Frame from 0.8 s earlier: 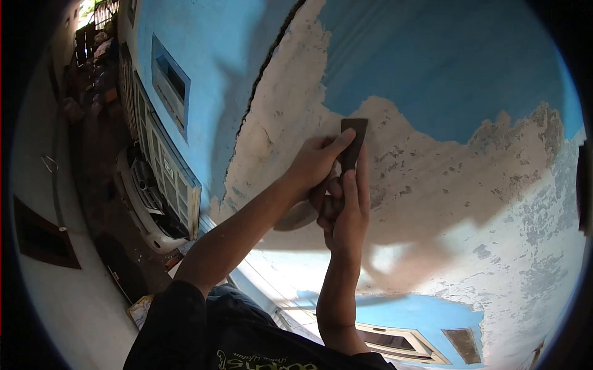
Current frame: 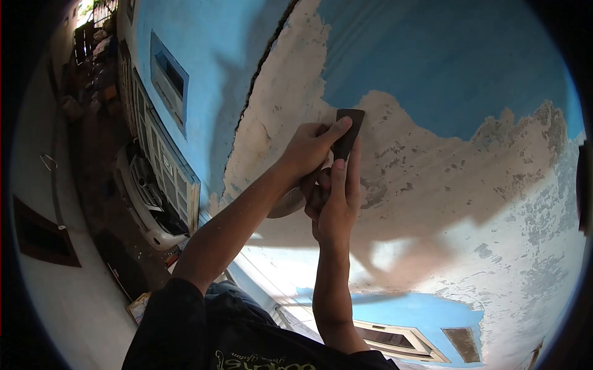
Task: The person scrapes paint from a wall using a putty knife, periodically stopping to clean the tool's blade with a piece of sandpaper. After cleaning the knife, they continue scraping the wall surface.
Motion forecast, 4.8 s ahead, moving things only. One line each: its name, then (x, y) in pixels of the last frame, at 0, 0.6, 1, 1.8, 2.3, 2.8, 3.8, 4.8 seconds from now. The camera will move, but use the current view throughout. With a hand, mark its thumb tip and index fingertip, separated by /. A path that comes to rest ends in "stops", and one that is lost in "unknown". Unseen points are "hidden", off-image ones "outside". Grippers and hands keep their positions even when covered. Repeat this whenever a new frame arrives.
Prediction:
narrow dark putty knife: (344, 144) (337, 145) (336, 139) (330, 138) (328, 137) (327, 135) (320, 126) (335, 145)
wide metal scraper with brown handle: (293, 196) (288, 196) (287, 188) (282, 186) (281, 185) (282, 182) (280, 176) (282, 203)
left hand: (349, 119)/(341, 145) (344, 125)/(334, 153) (340, 114)/(330, 139) (335, 114)/(326, 140) (333, 113)/(323, 141) (333, 106)/(329, 133) (323, 98)/(323, 125) (340, 130)/(328, 152)
right hand: (343, 162)/(351, 141) (336, 164)/(346, 143) (334, 157)/(342, 137) (327, 157)/(339, 138) (325, 157)/(336, 137) (325, 151)/(335, 131) (319, 144)/(330, 122) (336, 163)/(342, 142)

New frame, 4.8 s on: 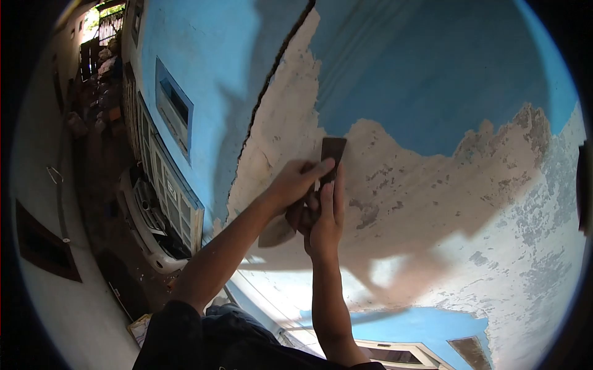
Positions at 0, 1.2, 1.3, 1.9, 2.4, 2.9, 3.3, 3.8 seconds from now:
narrow dark putty knife: (329, 171) (330, 170) (330, 166) (330, 165) (332, 156) (334, 167) (335, 171) (341, 165)
wide metal scraper with brown handle: (283, 225) (288, 227) (290, 221) (285, 212) (289, 200) (292, 209) (293, 214) (298, 212)
left hand: (332, 157)/(323, 178) (332, 149)/(326, 172) (331, 147)/(325, 169) (333, 146)/(322, 169) (336, 141)/(326, 165) (336, 151)/(321, 176) (338, 156)/(328, 180) (344, 150)/(334, 176)
right hand: (330, 187)/(336, 168) (331, 184)/(338, 164) (331, 183)/(338, 162) (331, 182)/(337, 163) (335, 174)/(343, 154) (332, 185)/(340, 167) (337, 190)/(344, 171) (341, 186)/(349, 166)

